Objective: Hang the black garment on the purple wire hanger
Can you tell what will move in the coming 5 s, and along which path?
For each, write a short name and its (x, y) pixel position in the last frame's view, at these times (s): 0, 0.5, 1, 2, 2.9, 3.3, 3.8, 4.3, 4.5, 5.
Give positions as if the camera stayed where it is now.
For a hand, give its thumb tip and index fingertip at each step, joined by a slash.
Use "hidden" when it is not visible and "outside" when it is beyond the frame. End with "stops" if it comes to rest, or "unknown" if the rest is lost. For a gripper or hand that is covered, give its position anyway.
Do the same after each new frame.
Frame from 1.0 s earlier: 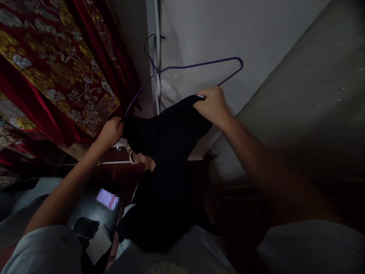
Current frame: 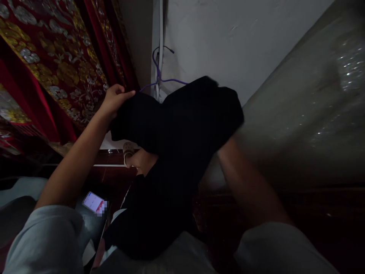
black garment: (174, 156) (170, 152) (160, 185) (159, 150) (164, 146) (161, 146) (163, 151) (163, 150) (162, 152) (161, 155)
purple wire hanger: (161, 87) (156, 88) (117, 101) (179, 85) (166, 98) stops
left hand: (131, 94)/(125, 94) (134, 100)/(136, 99) (131, 92)/(135, 100) unknown

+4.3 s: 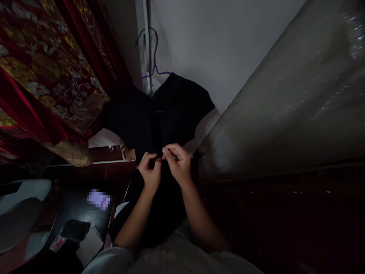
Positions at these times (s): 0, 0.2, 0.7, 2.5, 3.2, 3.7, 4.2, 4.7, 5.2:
black garment: (159, 141) (157, 144) (157, 146) (154, 167) (152, 191) (158, 176) (152, 175) (154, 177) (156, 167)
purple wire hanger: (155, 84) (155, 84) (155, 84) (155, 84) (155, 84) (155, 84) (155, 84) (155, 84) (172, 79)
left hand: (158, 157)/(158, 157) (156, 157)/(156, 158) (163, 164)/(164, 167) unknown
right hand: (163, 148)/(163, 151) (161, 140)/(161, 143) (163, 90)/(159, 91) (152, 146)/(153, 150) (141, 164)/(137, 156) (183, 137)/(181, 139) (156, 106)/(152, 95) (161, 113)/(158, 110) (176, 105)/(186, 111)

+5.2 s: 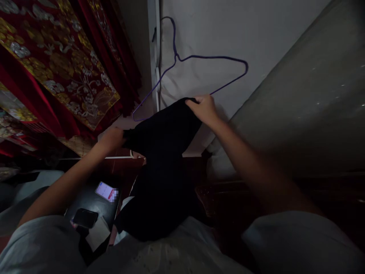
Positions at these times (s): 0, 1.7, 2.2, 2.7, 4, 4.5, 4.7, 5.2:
black garment: (163, 164) (179, 147) (178, 145) (174, 145) (147, 166) (164, 131) (168, 139) (172, 141)
purple wire hanger: (182, 75) (166, 74) (167, 72) (158, 70) (126, 121) (140, 104) (146, 97) (161, 80)

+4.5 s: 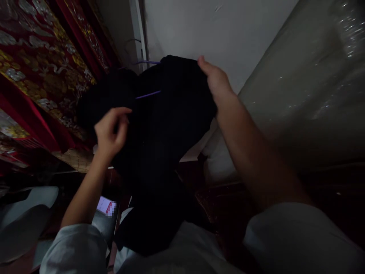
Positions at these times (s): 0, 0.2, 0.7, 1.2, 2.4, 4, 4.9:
black garment: (157, 141) (162, 147) (166, 149) (160, 144) (160, 147) (156, 163) (162, 178)
purple wire hanger: (132, 117) (137, 111) (151, 94) stops
left hand: (123, 119)/(131, 113) (149, 139)/(151, 122) (157, 148)/(158, 147) (162, 161)/(158, 148) (158, 160)/(154, 156) unknown

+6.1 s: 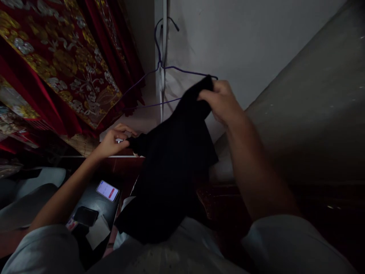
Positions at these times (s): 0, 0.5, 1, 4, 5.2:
black garment: (171, 164) (161, 166) (161, 165) (169, 161) (161, 136)
purple wire hanger: (163, 82) (173, 80) (181, 81) (133, 64) (178, 53)
left hand: (131, 140)/(126, 146) (123, 125)/(126, 126) (127, 136)/(125, 139) unknown
right hand: (189, 91)/(198, 99) (186, 101)/(189, 104) (194, 105)/(198, 107) (256, 65)/(225, 81) (277, 57)/(249, 72)

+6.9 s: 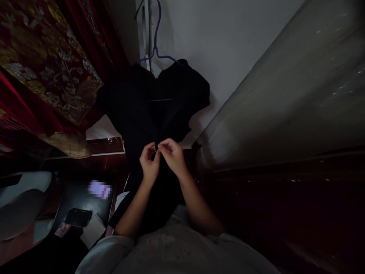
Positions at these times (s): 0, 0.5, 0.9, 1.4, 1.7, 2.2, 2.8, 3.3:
black garment: (157, 133) (153, 130) (148, 131) (159, 140) (147, 141) (156, 138) (154, 146) (154, 168)
left hand: (160, 150)/(156, 143) (157, 147)/(160, 147) (166, 151)/(167, 148) (169, 89)/(165, 90) unknown
right hand: (159, 145)/(160, 146) (164, 112)/(164, 115) (167, 80)/(170, 88) (165, 91)/(170, 99) (159, 120)/(161, 125) (184, 129)/(186, 133) (158, 136)/(159, 140) (145, 147)/(151, 124)

